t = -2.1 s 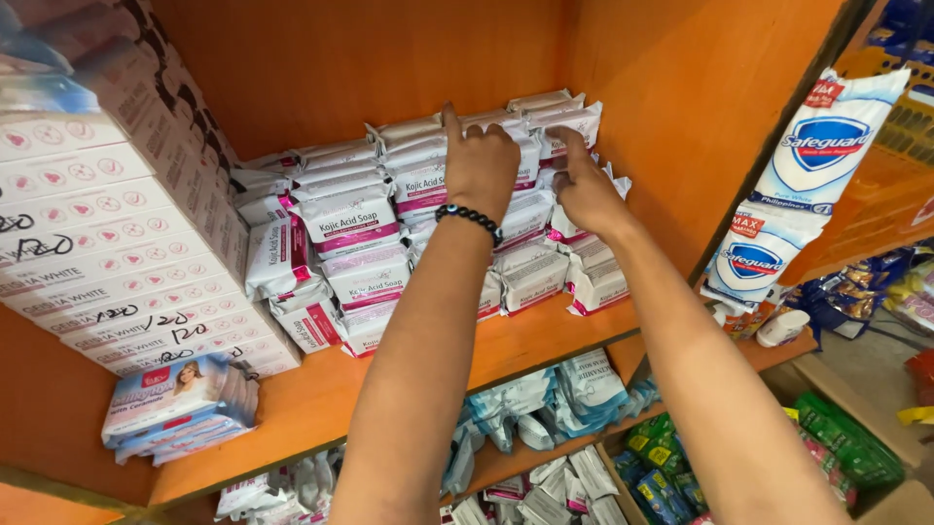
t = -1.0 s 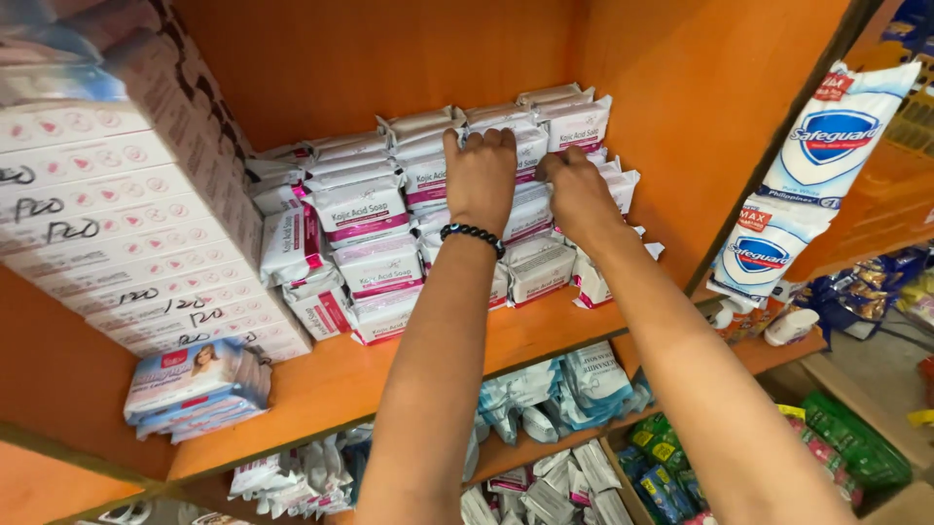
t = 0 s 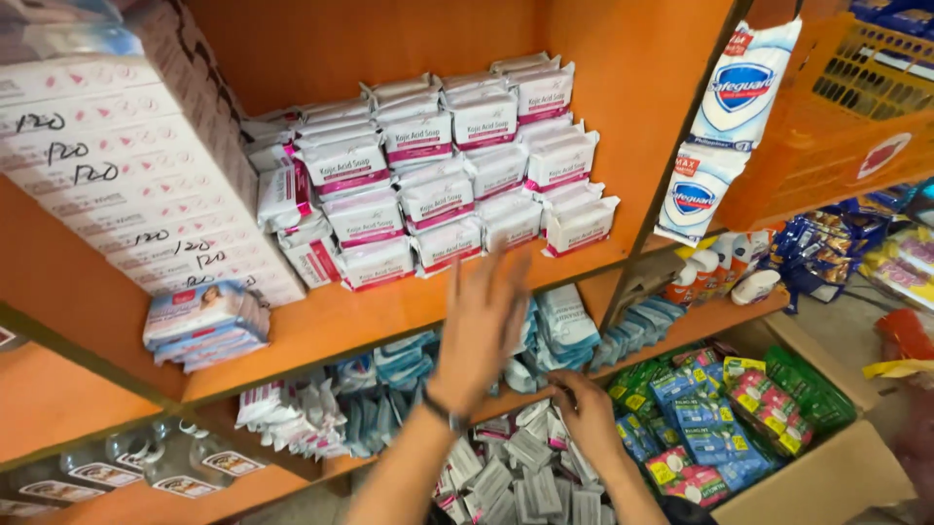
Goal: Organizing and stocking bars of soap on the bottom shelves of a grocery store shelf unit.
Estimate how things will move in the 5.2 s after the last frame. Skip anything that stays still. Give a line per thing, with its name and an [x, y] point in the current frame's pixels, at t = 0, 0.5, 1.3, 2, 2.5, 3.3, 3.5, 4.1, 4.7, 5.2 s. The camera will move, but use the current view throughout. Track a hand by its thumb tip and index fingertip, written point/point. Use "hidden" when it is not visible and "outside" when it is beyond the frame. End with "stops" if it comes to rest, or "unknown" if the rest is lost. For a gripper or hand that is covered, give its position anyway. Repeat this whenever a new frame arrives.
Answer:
white and pink Kojic Acid soap bar: hidden hidden hidden hidden hidden [533, 501] [528, 508] [526, 436] [495, 419] [493, 420]
left hand: [524, 300]/[523, 252] [520, 492]/[513, 461] outside/[501, 497] outside outside [518, 511]/[518, 509] [503, 488]/[510, 488] [510, 468]/[494, 433] [470, 457]/[467, 441] [469, 467]/[464, 466]
right hand: [553, 390]/[551, 377] [577, 397]/[581, 414] [616, 454]/[626, 447] [623, 481]/[630, 469] outside/[544, 502] [544, 493]/[545, 490] [540, 492]/[537, 490] [554, 466]/[555, 428] [537, 440]/[537, 428] [533, 430]/[530, 420]

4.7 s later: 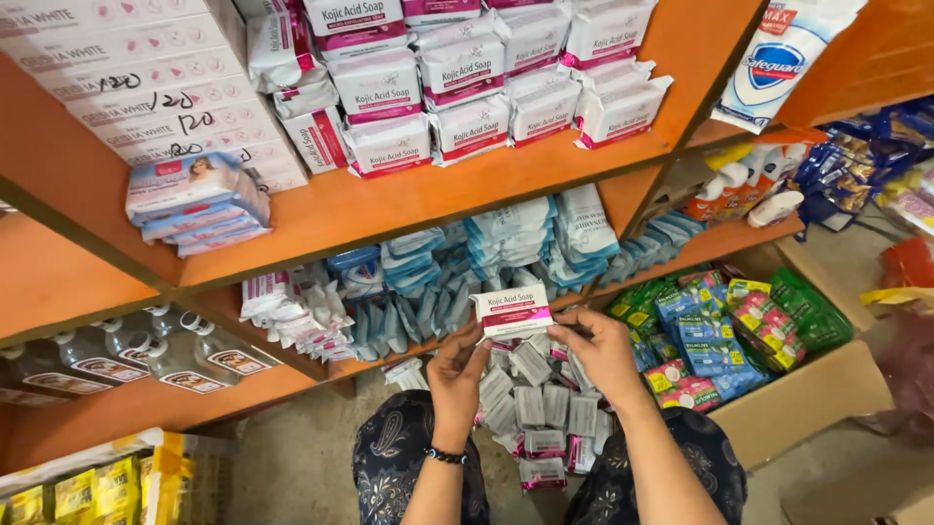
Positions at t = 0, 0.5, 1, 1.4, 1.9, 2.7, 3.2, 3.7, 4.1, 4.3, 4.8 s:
white and pink Kojic Acid soap bar: [512, 312] [510, 312] [508, 308] [503, 312] [501, 313] [511, 311] [541, 266] [593, 158] outside outside outside
left hand: [486, 346]/[483, 331] [486, 353]/[481, 351] [485, 350]/[481, 347] [485, 346]/[467, 326] [481, 346]/[468, 321] [493, 346]/[479, 331] [516, 307]/[502, 285] [559, 196]/[544, 175] [583, 38]/[574, 6] outside outside
right hand: [553, 332]/[553, 322] [549, 323]/[547, 314] [546, 319]/[548, 312] [543, 325]/[547, 308] [543, 324]/[545, 320] [539, 317]/[545, 308] [570, 283]/[577, 264] [630, 185]/[648, 141] [680, 9]/outside outside outside

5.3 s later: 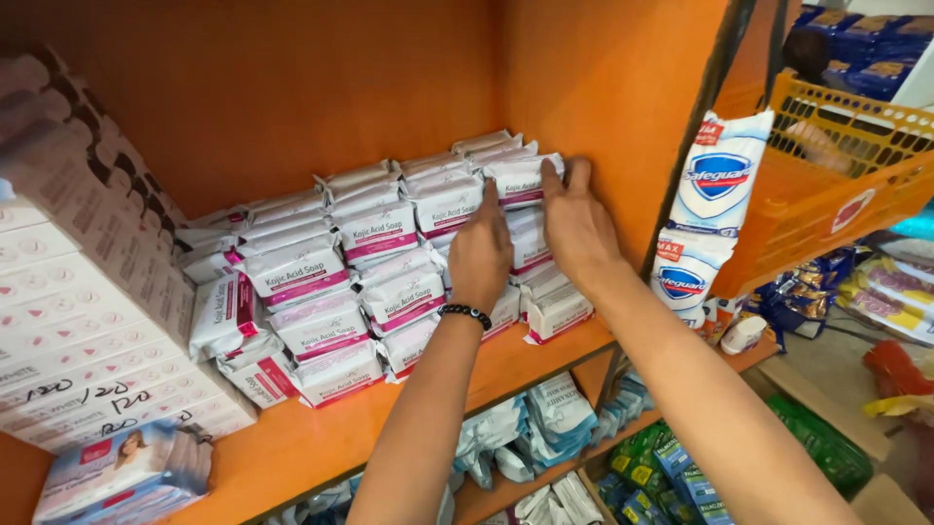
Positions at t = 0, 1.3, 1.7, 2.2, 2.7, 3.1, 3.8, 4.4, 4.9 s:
left hand: [498, 215]/[489, 182] [513, 233]/[499, 204] [519, 267]/[513, 235] [509, 254]/[508, 246] [505, 254]/[506, 252] [526, 253]/[520, 228] [522, 242]/[520, 236] [527, 243]/[520, 197] [544, 399]/[564, 366]
right hand: [565, 214]/[549, 166] [541, 193]/[527, 169] [534, 217]/[525, 170] [537, 227]/[521, 178] [532, 210]/[525, 184] [534, 198]/[521, 170] [567, 196]/[531, 157] [570, 472]/[560, 445] [570, 501]/[579, 506]

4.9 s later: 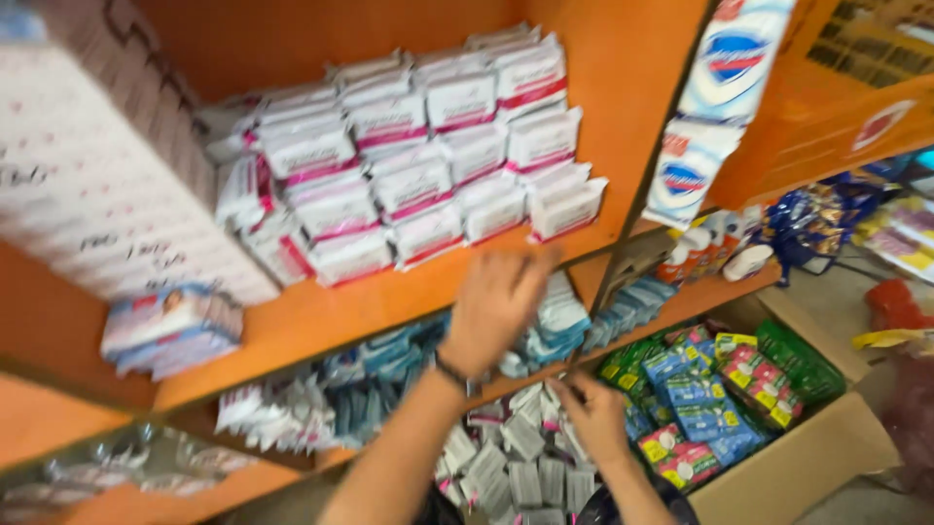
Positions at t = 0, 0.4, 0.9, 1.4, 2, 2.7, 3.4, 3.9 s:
white and pink Kojic Acid soap bar: [524, 483] [524, 483] [524, 483] [524, 483] [524, 483] [524, 483] [535, 478] [547, 474]
left hand: [533, 282]/[552, 250] [511, 509]/[494, 466] outside/[483, 509] outside [528, 520]/outside [534, 499]/[525, 495] [538, 492]/[530, 506] [555, 466]/[546, 477]
right hand: [553, 386]/[561, 392] [584, 428]/[586, 419] [595, 487]/[603, 494] [594, 492]/[602, 489] [589, 522]/[572, 520] [593, 493]/[576, 487] [602, 481]/[574, 467] [583, 497]/[564, 461]

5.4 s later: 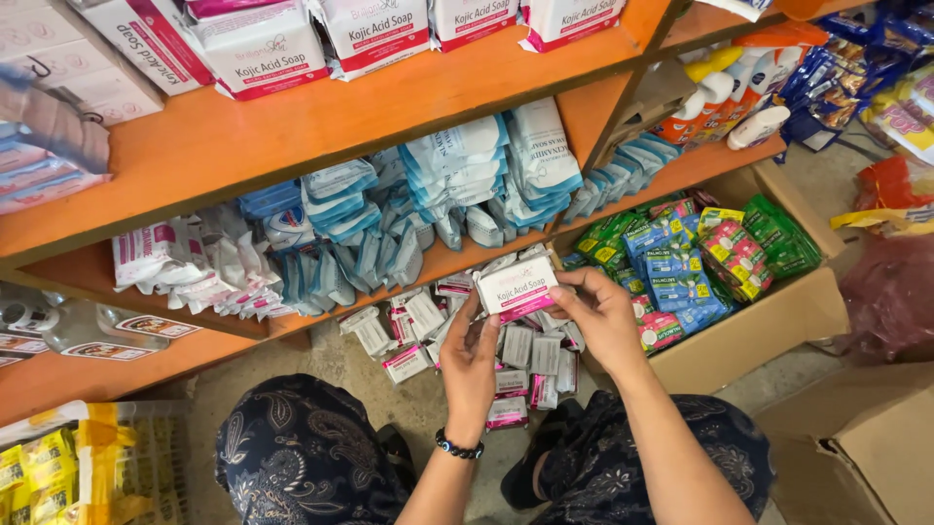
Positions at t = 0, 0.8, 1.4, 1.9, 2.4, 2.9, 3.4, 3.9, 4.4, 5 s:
white and pink Kojic Acid soap bar: [517, 287] [506, 270] [497, 234] [498, 154] outside outside outside outside outside outside
left hand: [494, 320]/[478, 291] [486, 316]/[461, 277] [486, 298]/[448, 248] [486, 238]/[434, 171] [519, 79]/outside [545, 6]/outside outside outside outside outside
right hand: [556, 292]/[554, 282] [536, 280]/[548, 267] [530, 249]/[540, 226] [532, 181]/[547, 139] [598, 35]/outside outside outside outside outside outside

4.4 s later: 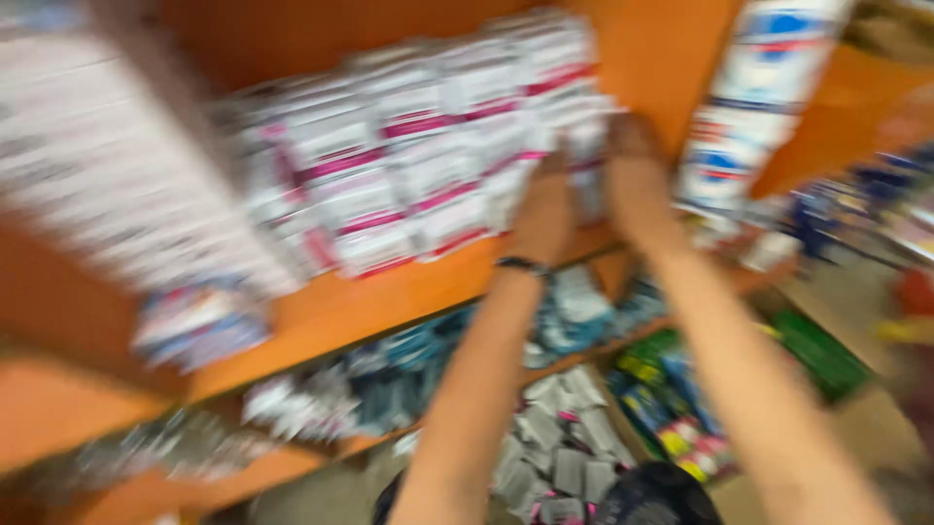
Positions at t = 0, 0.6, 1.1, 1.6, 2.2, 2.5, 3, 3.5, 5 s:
left hand: [560, 185]/[557, 131] [565, 155]/[564, 126] [557, 156]/[569, 119] [564, 145]/[572, 116] [547, 157]/[566, 94] [546, 290]/[524, 235] outside outside outside
right hand: [628, 158]/[624, 118] [625, 181]/[602, 125] [629, 185]/[599, 128] [617, 194]/[595, 128] [613, 187]/[607, 127] [606, 233]/[607, 191] outside outside outside

